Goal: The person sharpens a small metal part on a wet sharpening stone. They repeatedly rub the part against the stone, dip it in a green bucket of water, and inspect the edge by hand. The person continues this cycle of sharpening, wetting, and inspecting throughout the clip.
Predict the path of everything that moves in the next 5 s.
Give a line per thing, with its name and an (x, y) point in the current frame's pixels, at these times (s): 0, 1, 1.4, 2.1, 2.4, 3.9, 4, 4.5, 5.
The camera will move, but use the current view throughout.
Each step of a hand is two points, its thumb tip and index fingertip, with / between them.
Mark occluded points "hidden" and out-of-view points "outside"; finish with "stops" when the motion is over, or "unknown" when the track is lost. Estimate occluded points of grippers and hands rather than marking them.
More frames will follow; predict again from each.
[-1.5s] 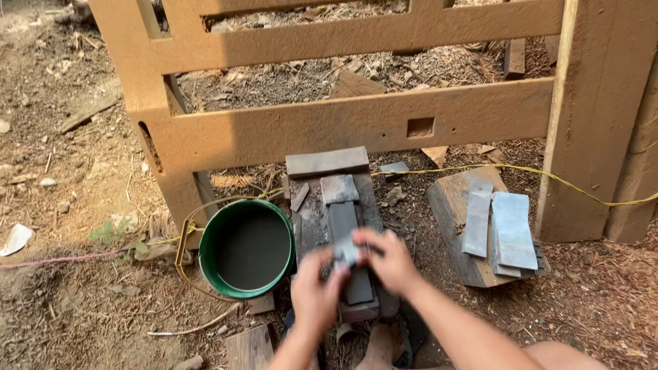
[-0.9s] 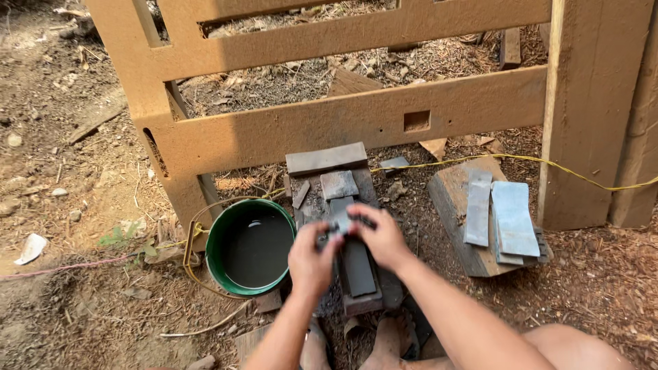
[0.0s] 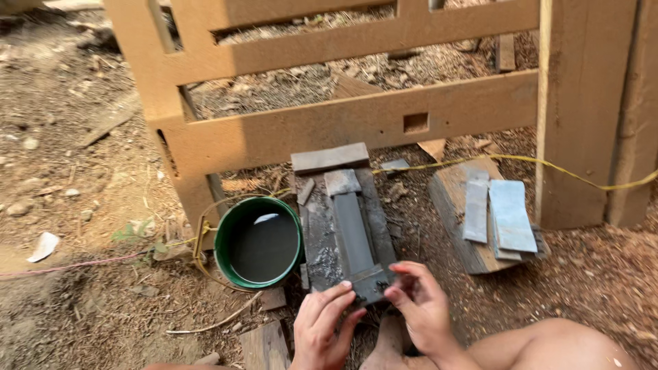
small metal blade holder with two black screws: (371, 285) (255, 248) (251, 238) (244, 223) (247, 219) (368, 313) (369, 313) stops
left hand: (358, 313)/(348, 295) (257, 255)/(256, 254) (261, 260)/(253, 252) (246, 230)/(238, 214) (243, 223)/(231, 208) (349, 318)/(372, 266) (352, 320)/(373, 268) (363, 324)/(379, 269) (366, 327)/(377, 269)
right hand: (392, 296)/(396, 272) (357, 297)/(359, 270) (363, 320)/(362, 293) (362, 313)/(359, 289) (365, 309)/(361, 285) (376, 334)/(370, 317) (376, 335)/(371, 319) (374, 310)/(375, 307) (373, 315)/(377, 312)

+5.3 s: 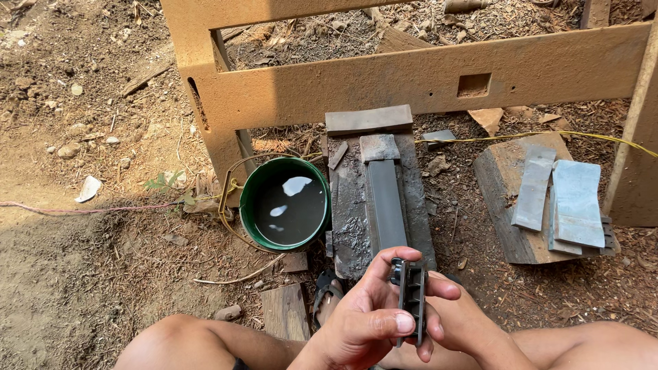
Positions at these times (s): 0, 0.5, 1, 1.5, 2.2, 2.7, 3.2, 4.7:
small metal blade holder with two black screws: (410, 302) (411, 298) (415, 307) (416, 318) (413, 306) (392, 301) (407, 304) (381, 245)
left hand: (408, 317)/(418, 251) (421, 333)/(416, 249) (425, 348)/(425, 265) (420, 324)/(426, 288) (424, 350)/(418, 261) (399, 348)/(402, 262) (406, 338)/(412, 273) (396, 267)/(368, 223)
right hand: (407, 307)/(405, 298) (409, 315)/(405, 300) (407, 316)/(400, 292) (410, 303)/(412, 293) (418, 299)/(408, 276) (423, 331)/(421, 276) (415, 322)/(415, 285) (417, 284)/(424, 246)

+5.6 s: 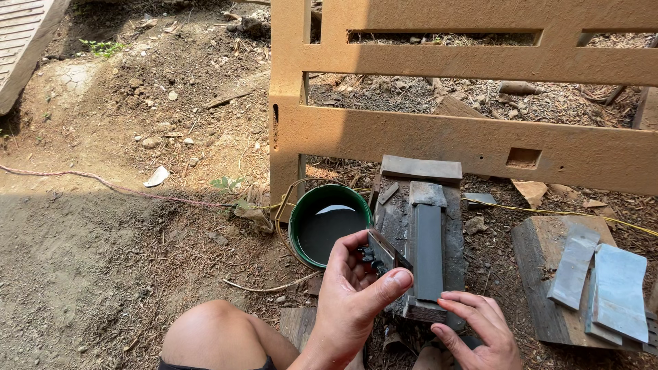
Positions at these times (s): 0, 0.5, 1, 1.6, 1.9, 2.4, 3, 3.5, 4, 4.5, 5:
small metal blade holder with two black screws: (386, 256) (389, 257) (390, 257) (433, 307) (438, 308) (441, 308) (441, 307) (444, 312) stops
left hand: (401, 274)/(376, 234) (404, 273)/(378, 237) (405, 272)/(379, 238) (450, 331)/(424, 287) (454, 331)/(431, 290) (459, 330)/(435, 290) (460, 331)/(435, 290) (460, 337)/(437, 295) stops
right hand: (437, 328)/(441, 302) (435, 327)/(440, 303) (433, 326)/(439, 303) (438, 341)/(447, 297) (444, 338)/(451, 298) (448, 336)/(454, 299) (449, 334)/(456, 300) (443, 342)/(452, 296) (447, 335)/(473, 292) (449, 336)/(470, 293) (448, 333)/(468, 295)

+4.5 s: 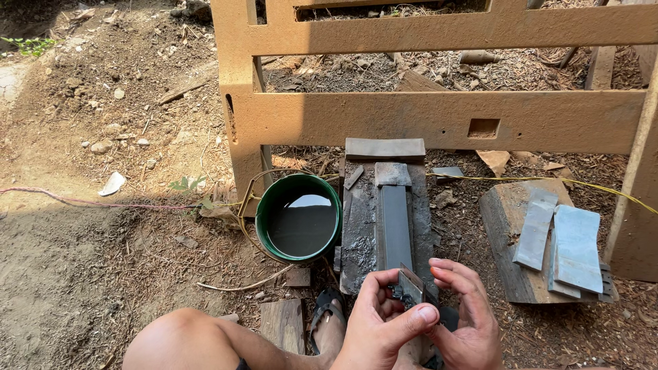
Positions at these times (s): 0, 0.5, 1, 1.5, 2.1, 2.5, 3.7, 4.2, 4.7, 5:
small metal blade holder with two black screws: (410, 290) (413, 291) (415, 292) (415, 293) (415, 292) (412, 292) (433, 289) (414, 286) (441, 280) (436, 273)
left hand: (426, 311)/(403, 274) (427, 313)/(405, 276) (427, 313)/(406, 276) (428, 313)/(408, 276) (429, 314)/(407, 277) (436, 315)/(394, 272) (415, 305)/(402, 279) (407, 295)/(393, 284) (308, 215)/(297, 212) (329, 194)/(330, 206)
right hand: (418, 313)/(436, 269) (417, 311)/(434, 271) (417, 312)/(434, 273) (419, 313)/(434, 275) (418, 313)/(431, 276) (416, 314)/(433, 287) (447, 305)/(437, 277) (422, 309)/(426, 281) (435, 299)/(449, 278) (431, 290)/(439, 269)

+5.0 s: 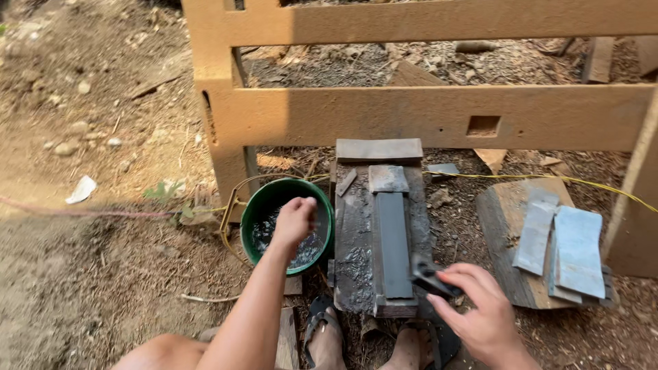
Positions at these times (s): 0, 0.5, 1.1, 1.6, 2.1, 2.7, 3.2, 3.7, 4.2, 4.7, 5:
small metal blade holder with two black screws: (435, 281) (394, 262) (387, 211) (387, 267) (391, 289) (387, 213) (385, 252) (387, 238) (389, 223) (390, 208) (390, 208)
left hand: (319, 196)/(320, 208) (379, 276)/(377, 248) (378, 240)/(371, 218) (378, 284)/(372, 258) (382, 288)/(372, 263) (380, 243)/(370, 225) (385, 254)/(374, 231) (385, 220)/(375, 200) (389, 193)/(377, 175) (394, 196)/(382, 179) (399, 201)/(385, 183)
right hand: (429, 299)/(438, 275) (400, 283)/(401, 244) (396, 238)/(399, 215) (399, 271)/(398, 247) (397, 279)/(394, 255) (398, 231)/(398, 210) (396, 240)/(395, 217) (388, 213)/(389, 193) (384, 190)/(383, 170) (385, 179)/(384, 158) (385, 177)/(384, 157)

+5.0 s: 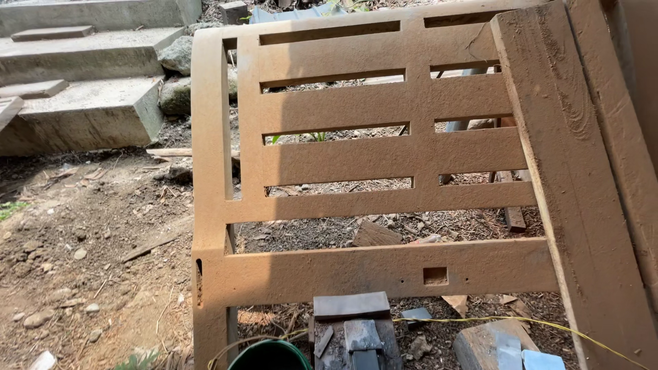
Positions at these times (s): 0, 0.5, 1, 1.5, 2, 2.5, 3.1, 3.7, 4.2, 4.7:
left hand: (373, 367)/(359, 347) (372, 364)/(358, 345) outside outside outside outside outside outside outside outside
right hand: (356, 344)/(354, 322) (359, 356)/(357, 334) outside/(368, 367) outside outside outside outside outside outside outside

